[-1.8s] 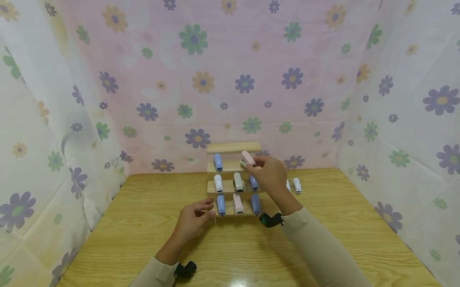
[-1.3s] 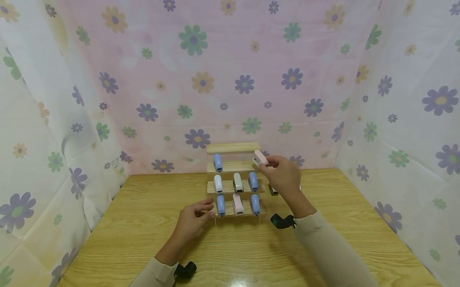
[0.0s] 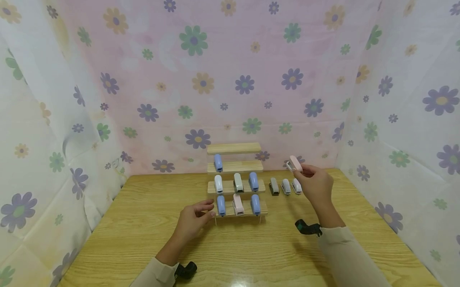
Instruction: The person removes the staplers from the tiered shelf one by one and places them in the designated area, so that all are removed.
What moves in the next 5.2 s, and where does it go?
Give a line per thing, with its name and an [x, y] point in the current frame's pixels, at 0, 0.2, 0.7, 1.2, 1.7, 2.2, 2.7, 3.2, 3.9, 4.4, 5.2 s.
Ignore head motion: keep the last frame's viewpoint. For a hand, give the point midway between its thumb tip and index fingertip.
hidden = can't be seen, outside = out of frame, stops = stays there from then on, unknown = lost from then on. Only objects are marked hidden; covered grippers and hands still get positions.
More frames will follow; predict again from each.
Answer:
pink mini stapler: [295, 163] [300, 164] [308, 171] [310, 178] [309, 182] [309, 184] stops
right hand: [302, 168] [307, 169] [314, 175] [316, 182] [315, 186] [315, 189] [315, 191] [315, 190] [310, 168] [294, 158] [267, 155]

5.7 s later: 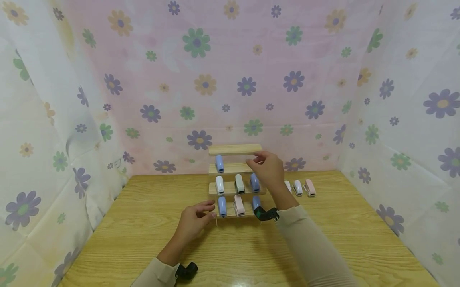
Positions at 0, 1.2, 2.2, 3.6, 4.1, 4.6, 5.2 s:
blue mini stapler: [220, 163] [220, 163] [219, 163] [252, 163] [276, 163] [297, 166] [316, 171]
right hand: [254, 157] [223, 165] [224, 167] [259, 167] [284, 167] [304, 170] [324, 175]

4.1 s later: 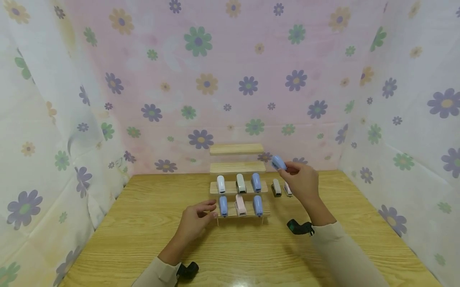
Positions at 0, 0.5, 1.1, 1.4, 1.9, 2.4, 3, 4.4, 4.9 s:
blue mini stapler: [278, 163] [299, 166] [318, 171] [323, 176] [324, 183] [323, 185] stops
right hand: [286, 167] [306, 170] [326, 175] [330, 180] [331, 188] [330, 191] [329, 192] [331, 192] [322, 176]

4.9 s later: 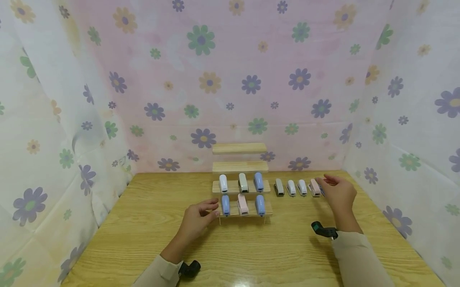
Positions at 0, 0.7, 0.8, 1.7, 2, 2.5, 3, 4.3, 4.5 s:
blue mini stapler: [259, 181] [259, 181] [259, 181] [259, 180] [259, 180] [260, 180] [268, 178] [282, 186] [280, 189]
right hand: [326, 176] [281, 171] [276, 173] [261, 182] [261, 183] [264, 183] [272, 181] [288, 188] [287, 192]

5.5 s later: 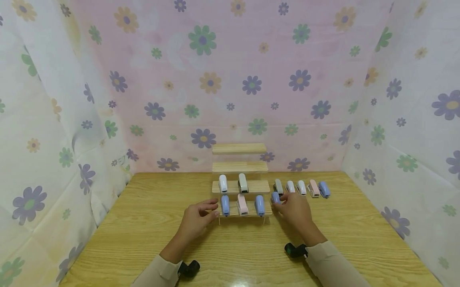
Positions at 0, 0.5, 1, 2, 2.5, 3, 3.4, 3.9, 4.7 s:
right hand: [280, 204] [281, 205] [281, 204] [283, 199] [283, 188] [269, 181] [255, 180] [247, 182] [243, 185]

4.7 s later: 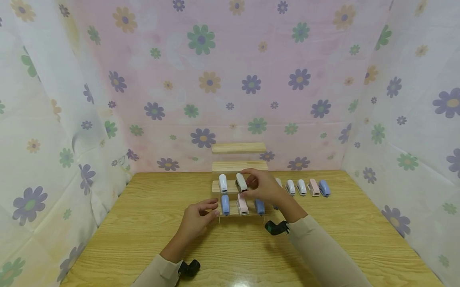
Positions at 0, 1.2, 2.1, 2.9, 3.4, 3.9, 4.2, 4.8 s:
pale green mini stapler: [242, 183] [247, 184] [273, 184] [288, 191] [288, 196] [289, 200] stops
right hand: [243, 184] [248, 185] [276, 184] [290, 191] [291, 197] [292, 200] stops

